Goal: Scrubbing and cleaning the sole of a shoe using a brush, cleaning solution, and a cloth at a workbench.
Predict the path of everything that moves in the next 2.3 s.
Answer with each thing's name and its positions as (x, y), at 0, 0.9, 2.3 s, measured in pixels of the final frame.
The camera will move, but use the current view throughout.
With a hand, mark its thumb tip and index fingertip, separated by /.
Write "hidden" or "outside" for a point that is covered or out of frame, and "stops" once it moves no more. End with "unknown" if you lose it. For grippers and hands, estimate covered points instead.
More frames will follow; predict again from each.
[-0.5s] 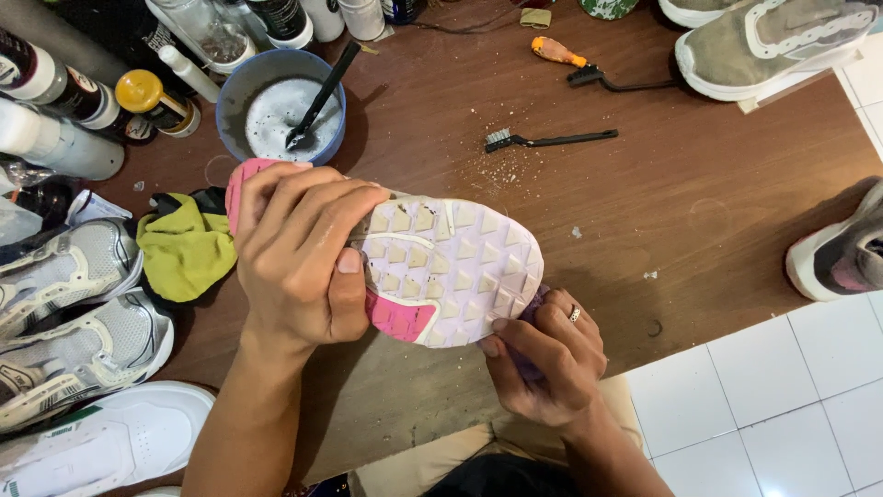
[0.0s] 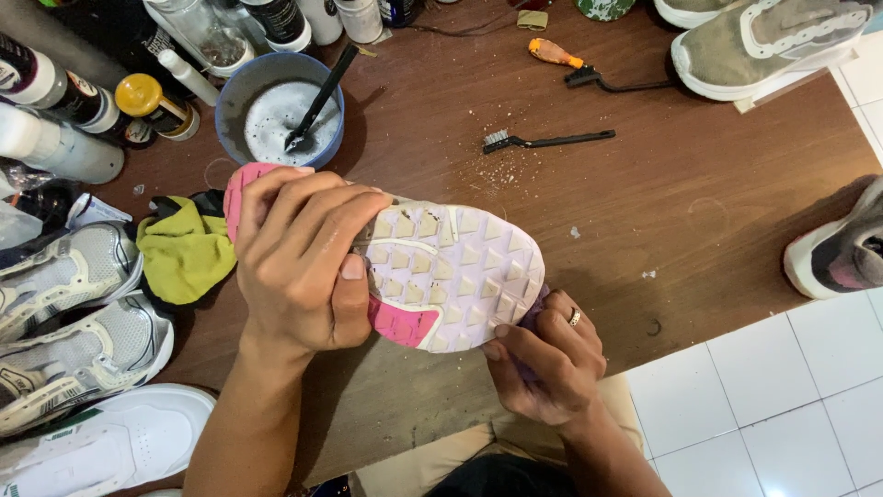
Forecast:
sneaker with pink and lilac sole: (386, 262) (371, 262) (359, 261)
purple cloth: (533, 340) (538, 336) (552, 319)
left hand: (354, 262)/(383, 204) (347, 300)/(368, 213) (351, 288)/(363, 207)
right hand: (497, 336)/(504, 332) (496, 337)/(525, 329) (509, 323)/(525, 317)

